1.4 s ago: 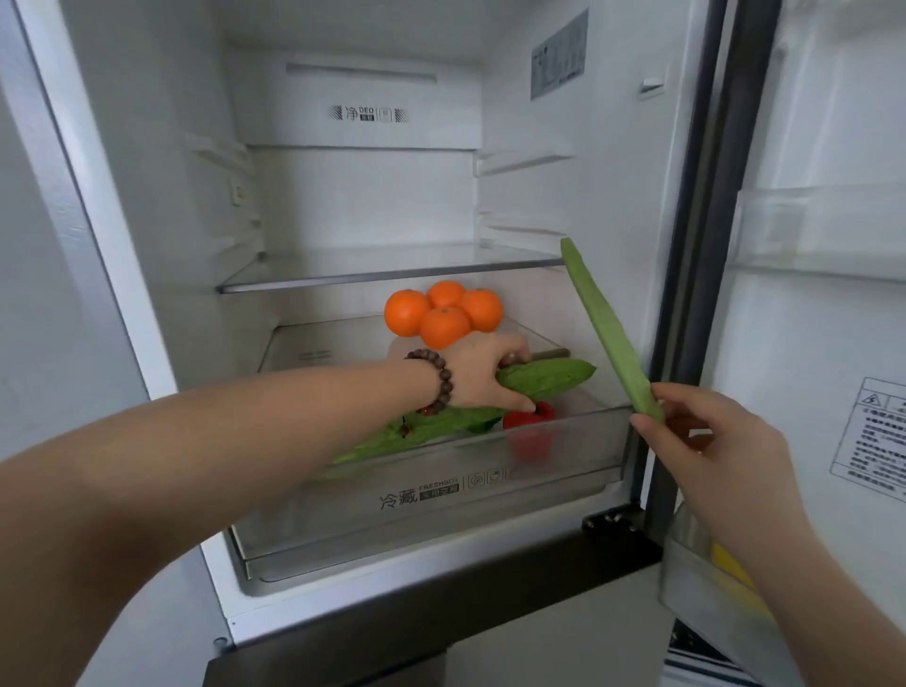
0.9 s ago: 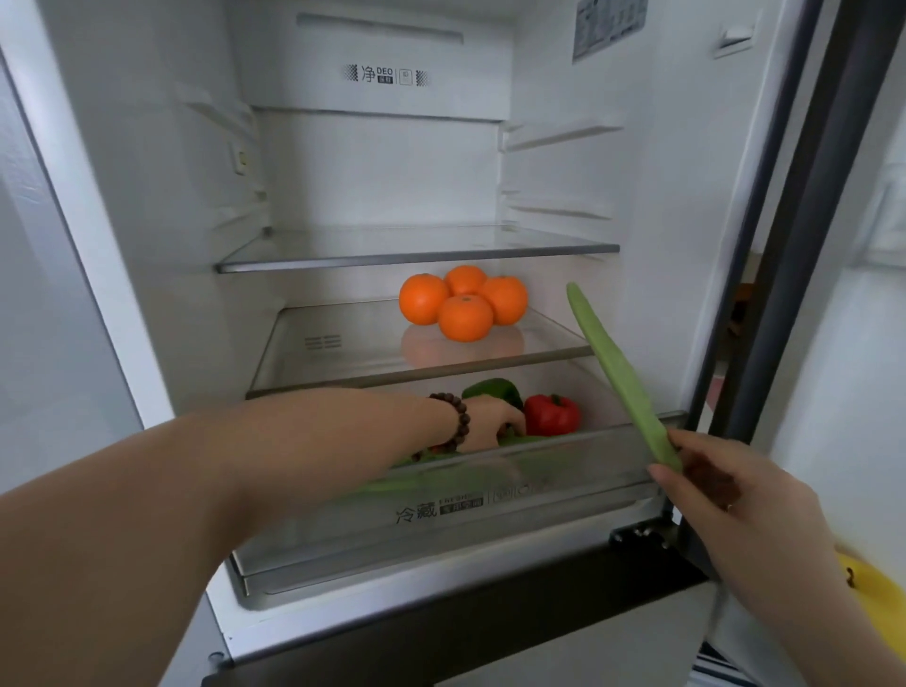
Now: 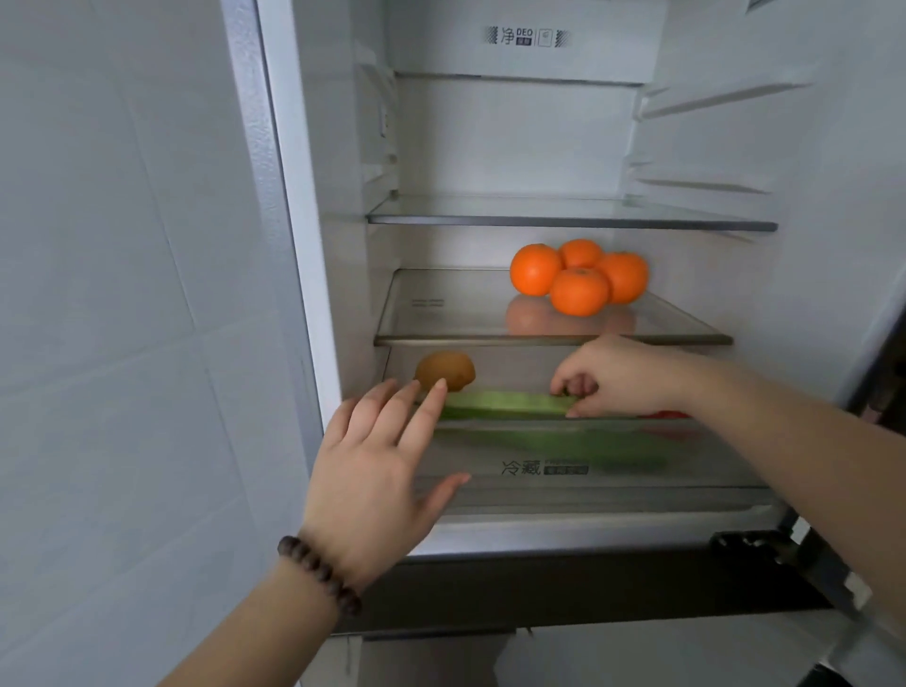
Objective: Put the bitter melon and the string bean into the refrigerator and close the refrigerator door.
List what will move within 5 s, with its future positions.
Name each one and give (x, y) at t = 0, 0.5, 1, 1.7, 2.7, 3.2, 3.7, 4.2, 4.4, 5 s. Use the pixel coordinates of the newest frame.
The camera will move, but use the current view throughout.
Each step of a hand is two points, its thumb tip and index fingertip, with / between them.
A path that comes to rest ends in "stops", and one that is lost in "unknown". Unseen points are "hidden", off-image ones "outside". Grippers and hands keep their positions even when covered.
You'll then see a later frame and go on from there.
flat green string bean: (521, 405) (493, 412) (500, 415) hidden hidden hidden hidden hidden hidden hidden
clear plastic crisper drawer: (566, 465) (566, 465) (566, 465) (558, 432) (534, 384) (531, 369) stops
left hand: (465, 475)/(435, 390) (463, 467)/(436, 382) (462, 466)/(428, 371) (516, 449)/(439, 362) (496, 402)/(449, 328) (499, 438)/(454, 361) outside/(480, 577) outside unknown
right hand: (567, 416)/(549, 394) (537, 445)/(521, 431) (576, 374)/(608, 312) (577, 423)/(714, 385) (551, 372)/(653, 352) (603, 426)/(665, 384) outside unknown

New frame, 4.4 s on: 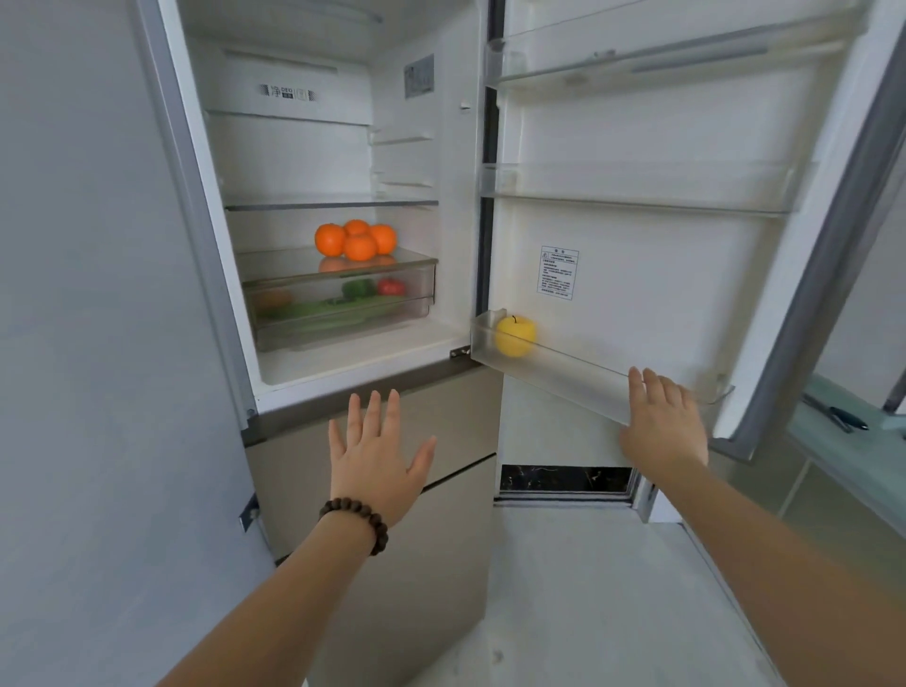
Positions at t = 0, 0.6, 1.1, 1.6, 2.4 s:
upper refrigerator door: (658, 234) (600, 233) (469, 219) (370, 216) (352, 198)
left hand: (428, 432)/(389, 386) (386, 447)/(335, 395) (286, 445)/(234, 390) (120, 446)/(75, 392) (120, 446)/(71, 406)
right hand: (630, 419)/(639, 364) (546, 420)/(550, 347) (414, 443)/(412, 371) (288, 429)/(278, 374) (215, 360)/(204, 327)

